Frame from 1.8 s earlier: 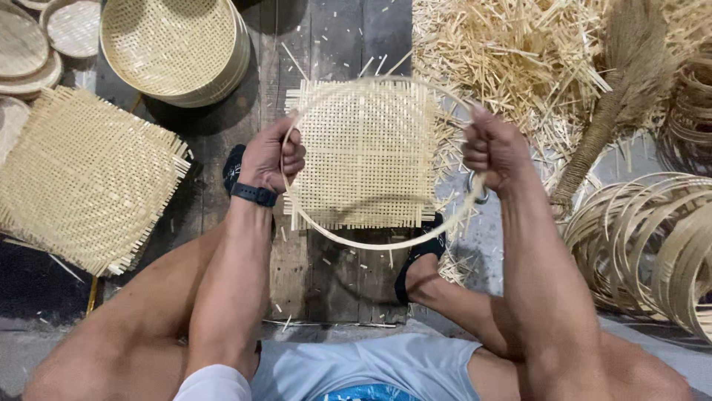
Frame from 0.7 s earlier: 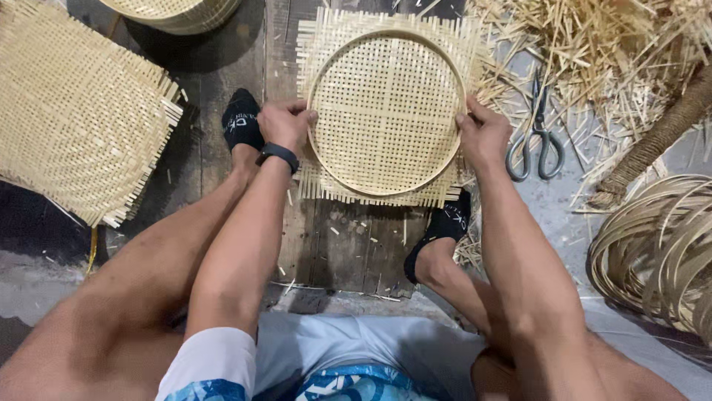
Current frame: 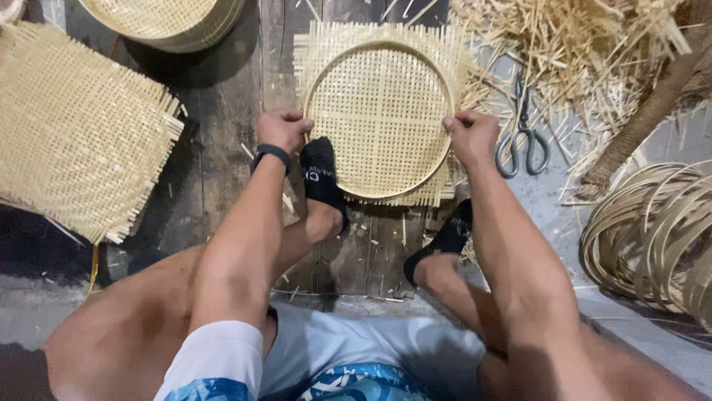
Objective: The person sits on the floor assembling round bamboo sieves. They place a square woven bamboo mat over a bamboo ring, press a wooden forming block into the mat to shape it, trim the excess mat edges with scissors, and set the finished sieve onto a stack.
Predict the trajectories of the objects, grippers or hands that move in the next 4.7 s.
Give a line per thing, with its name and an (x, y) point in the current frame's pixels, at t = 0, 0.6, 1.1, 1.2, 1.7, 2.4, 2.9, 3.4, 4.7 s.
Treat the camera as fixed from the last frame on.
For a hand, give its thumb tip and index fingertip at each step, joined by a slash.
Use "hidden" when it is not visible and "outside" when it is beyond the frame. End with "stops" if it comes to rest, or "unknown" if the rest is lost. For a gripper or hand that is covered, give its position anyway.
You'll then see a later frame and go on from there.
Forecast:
bamboo ring: (378, 119) (389, 112) (376, 105) (380, 108) (385, 123) (382, 123) (381, 121) (381, 121) (366, 156)
woven bamboo mat: (378, 115) (388, 108) (378, 109) (382, 114) (384, 127) (378, 125) (381, 121) (381, 121) (365, 155)
left hand: (309, 122)/(303, 115) (362, 63)/(355, 43) (381, 40)/(380, 43) (379, 45)/(375, 56) (379, 51)/(371, 64) (316, 72)/(314, 93) (307, 69)/(310, 90) (278, 96)/(278, 107) (329, 139)/(292, 121)
right hand: (449, 120)/(454, 117) (358, 189)/(365, 139) (398, 85)/(405, 60) (410, 50)/(410, 40) (441, 76)/(437, 97) (334, 56)/(359, 71) (465, 55)/(468, 54) (475, 137)/(473, 146) (395, 151)/(418, 126)

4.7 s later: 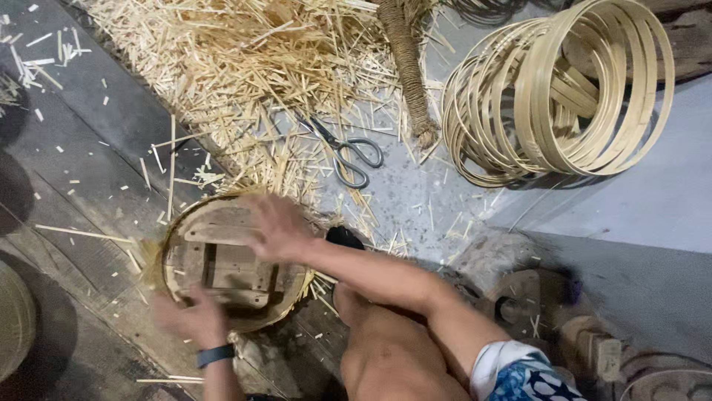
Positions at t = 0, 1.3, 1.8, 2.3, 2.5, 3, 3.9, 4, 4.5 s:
bamboo ring: (236, 262) (226, 243) (226, 238) (226, 242) (228, 242) (226, 246) (235, 253) stops
woven bamboo mat: (234, 262) (226, 243) (228, 240) (227, 243) (230, 244) (228, 247) (233, 254) stops
round wooden forming block: (236, 263) (228, 244) (230, 240) (228, 241) (231, 243) (228, 246) (238, 253) stops
metal scissors: (339, 148) (326, 176) (302, 198) (314, 193) (293, 193) (284, 178) (289, 187) (285, 185) (270, 187)
left hand: (198, 276)/(157, 291) (279, 233)/(235, 208) (279, 231)/(235, 203) (281, 238)/(242, 203) (282, 242)/(246, 206) (276, 257)/(252, 214) (291, 258)/(250, 232) (291, 262)/(251, 234) (285, 286)/(263, 245)
right hand: (252, 237)/(251, 202) (329, 207)/(337, 207) (302, 227)/(317, 225) (315, 212)/(335, 199) (311, 200)/(321, 179) (301, 182)/(307, 168) (306, 187)/(306, 169) (302, 190)/(303, 167) (289, 187)/(295, 168)

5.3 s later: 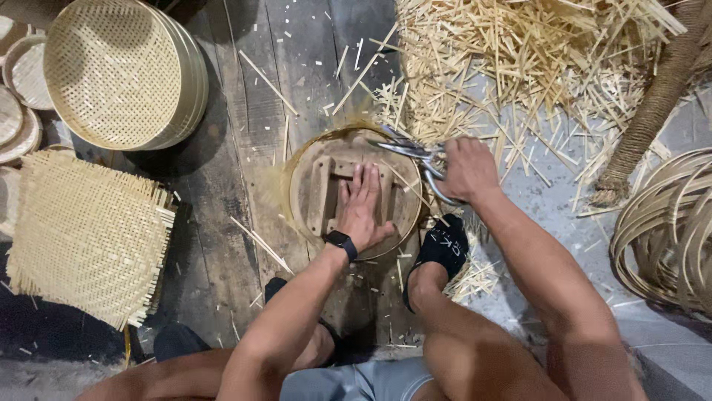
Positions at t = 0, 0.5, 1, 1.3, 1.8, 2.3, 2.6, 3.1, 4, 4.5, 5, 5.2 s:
bamboo ring: (356, 193) (349, 192) (352, 194) (355, 194) (353, 197) (352, 198) (349, 199) (349, 199) (348, 213) (356, 210) stops
round wooden forming block: (356, 195) (349, 193) (352, 194) (355, 194) (353, 197) (352, 199) (349, 200) (349, 200) (350, 214) stops
metal scissors: (424, 156) (422, 158) (428, 165) (425, 161) (427, 157) (425, 156) (431, 150) (431, 144) (529, 134) stops
left hand: (390, 227)/(372, 167) (357, 229)/(375, 182) (391, 209)/(361, 173) (388, 229)/(371, 183) (370, 244)/(373, 193) (352, 233)/(372, 204) (347, 231)/(372, 211) (339, 250)/(368, 214) (393, 162)/(385, 154) (363, 142)/(356, 145) (360, 141)/(359, 138) (365, 134)/(365, 136)
right hand: (440, 172)/(456, 151) (441, 169)/(452, 158) (439, 166)/(450, 159) (438, 166)/(451, 155) (451, 163)/(459, 155) (434, 171)/(456, 160) (444, 166)/(458, 154) (442, 140)/(445, 125) (409, 215)/(415, 209) (411, 218)/(417, 216) stops

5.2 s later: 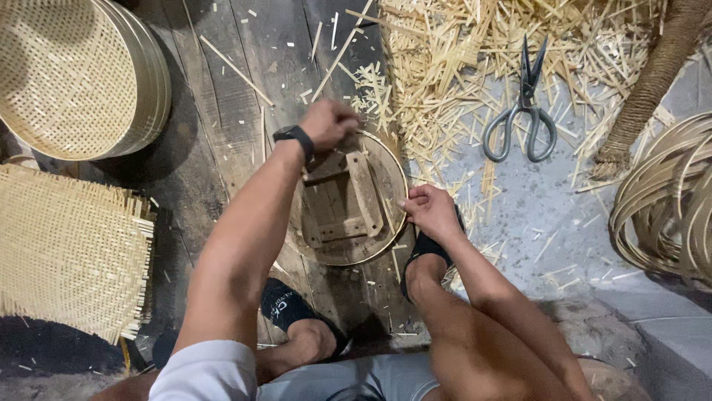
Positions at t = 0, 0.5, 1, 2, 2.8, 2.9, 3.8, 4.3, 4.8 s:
bamboo ring: (344, 197) (345, 181) (355, 156) (366, 176) (358, 171) (351, 171) (342, 153) (350, 158) (342, 160)
round wooden forming block: (343, 198) (344, 181) (354, 156) (364, 180) (358, 171) (352, 171) (343, 154) (356, 157) (343, 159)
metal scissors: (524, 106) (524, 106) (524, 106) (524, 106) (519, 131) (509, 151) (449, 124) (372, 130) (372, 130)
left hand: (348, 116)/(349, 117) (283, 155)/(280, 156) (313, 202)/(304, 204) (371, 96)/(370, 101) (343, 190)/(311, 144) (336, 186)/(308, 136) (319, 127)/(306, 100) (381, 92)/(368, 89) (258, 135)/(268, 141)
right hand: (402, 202)/(409, 197) (411, 180)/(414, 172) (415, 187)/(418, 186) (390, 103)/(381, 111) (505, 158)/(517, 154) (489, 162)/(508, 154) (473, 140)/(501, 119) (402, 156)/(410, 149) (324, 170)/(336, 149)

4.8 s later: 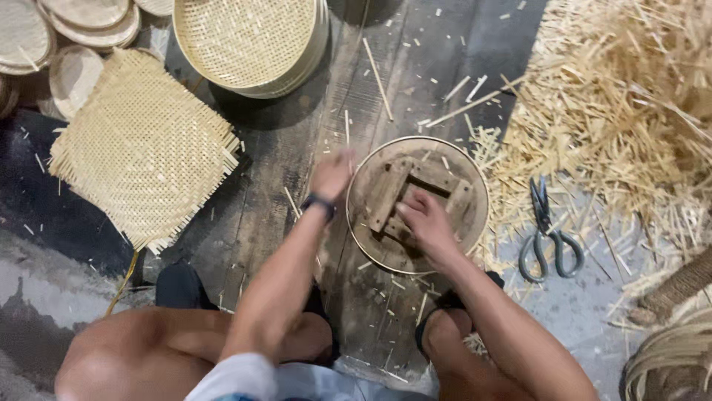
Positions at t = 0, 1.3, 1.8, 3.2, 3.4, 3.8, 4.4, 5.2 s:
bamboo ring: (417, 205) (386, 165) (407, 144) (420, 207) (421, 206) (420, 208) (423, 207) (232, 7)
woven bamboo mat: hidden (386, 165) (406, 144) (420, 207) (421, 206) (420, 208) (423, 207) (232, 7)
round wooden forming block: (418, 205) (519, 280) (454, 215) hidden hidden hidden hidden (421, 204)
left hand: (357, 149)/(357, 156) (451, 198)/(440, 168) (375, 227)/(393, 209) (339, 171)/(356, 173) (340, 170)/(355, 174) (339, 219)/(352, 220) (380, 283)/(386, 251) (280, 68)/(283, 48)
right hand: (400, 206)/(413, 192) (574, 274)/(538, 241) (503, 233)/(480, 211) (485, 241)/(489, 219) (485, 242)/(492, 218) (483, 244)/(489, 226) (512, 271)/(514, 258) (482, 281)/(484, 276)

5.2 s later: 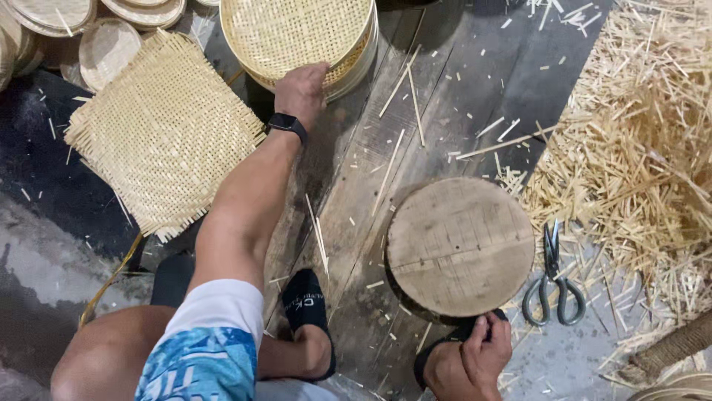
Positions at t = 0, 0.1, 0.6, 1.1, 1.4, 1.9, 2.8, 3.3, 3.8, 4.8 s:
bamboo ring: (296, 22) (296, 23) (299, 21) (298, 51) stops
woven bamboo mat: (296, 22) (296, 23) (298, 21) (298, 55) stops
woven bamboo mat: (165, 136) (165, 136) (165, 136) (165, 126) (104, 119) (457, 231) (496, 275) (447, 234) (437, 245) (437, 245)
left hand: (322, 82)/(330, 65) (321, 87)/(328, 68) (324, 90)/(321, 66) (226, 183)/(211, 174) (135, 122)/(134, 115) (418, 322)/(434, 307) (435, 314)/(441, 312) (375, 213)/(364, 202) (354, 201)/(324, 171) (360, 190)/(342, 163)
right hand: (482, 319)/(484, 313) (482, 320)/(485, 315) (481, 317)/(485, 311) (484, 298)/(476, 307) (471, 286)/(460, 296) (501, 272)/(504, 264) (436, 279)/(453, 249) (432, 281)/(453, 249) outside outside

